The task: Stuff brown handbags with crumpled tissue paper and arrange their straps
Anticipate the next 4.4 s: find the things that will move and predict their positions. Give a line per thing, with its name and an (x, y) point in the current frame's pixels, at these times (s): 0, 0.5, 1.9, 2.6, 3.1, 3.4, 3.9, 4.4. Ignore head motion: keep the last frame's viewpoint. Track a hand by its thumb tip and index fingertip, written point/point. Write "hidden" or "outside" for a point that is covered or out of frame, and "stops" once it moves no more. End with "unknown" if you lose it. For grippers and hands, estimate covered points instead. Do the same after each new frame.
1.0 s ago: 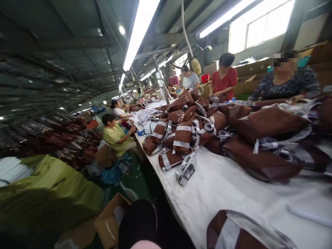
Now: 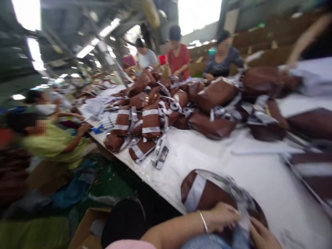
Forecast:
brown leather handbag: (220, 204) (213, 203) (218, 199) (238, 187) stops
translucent white wrapping strip: (242, 227) (243, 233) (242, 226) (252, 203) (232, 201) (239, 202) (240, 203) (244, 202)
translucent white wrapping strip: (195, 193) (195, 190) (197, 185) (217, 171) stops
left hand: (236, 205)/(236, 207) (250, 221)/(245, 225) (251, 209)/(249, 214) (249, 213)/(256, 213) (230, 200)/(231, 202) (237, 209)/(238, 203) (239, 214)/(242, 214) (242, 209)/(227, 186)
right hand: (229, 206)/(229, 201) (246, 224)/(240, 223) (252, 212)/(250, 218) (245, 220)/(244, 202) (244, 217)/(245, 200) (247, 219)/(247, 202) (246, 222)/(246, 203) (250, 224)/(249, 202)

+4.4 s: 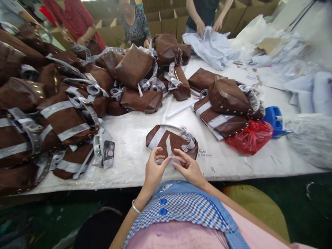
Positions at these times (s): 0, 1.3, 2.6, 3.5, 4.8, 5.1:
brown leather handbag: (171, 142) (174, 146) (179, 160) (184, 160) (193, 167) (191, 156)
translucent white wrapping strip: (171, 152) outside hidden hidden hidden hidden
translucent white wrapping strip: (157, 138) (157, 138) (161, 159) (167, 155) (168, 161) (171, 150)
left hand: (170, 158)/(161, 148) outside (163, 149)/(161, 147) (170, 156)/(170, 159) (167, 166)/(169, 169) (169, 161)/(166, 154)
right hand: (174, 164)/(174, 150) (191, 164)/(182, 156) (172, 155)/(174, 146) (173, 158)/(174, 145) (174, 160)/(175, 151) (178, 152)/(180, 141)

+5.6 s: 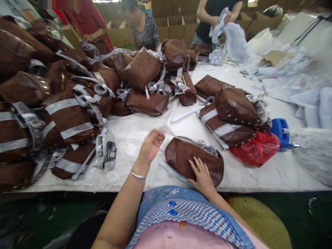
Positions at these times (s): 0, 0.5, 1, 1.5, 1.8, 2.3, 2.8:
brown leather handbag: (194, 159) (194, 159) (187, 153) (186, 153) (192, 152) (195, 160) (197, 161)
white foam tube: (175, 174) (175, 174) (175, 174) (192, 181) (165, 175) (157, 137) (157, 137)
right hand: (191, 177)/(189, 161) (199, 172)/(191, 162) (191, 158)/(188, 154) (207, 157)/(204, 157) (213, 152)/(209, 148) (217, 163)/(213, 154) (220, 160)/(218, 151)

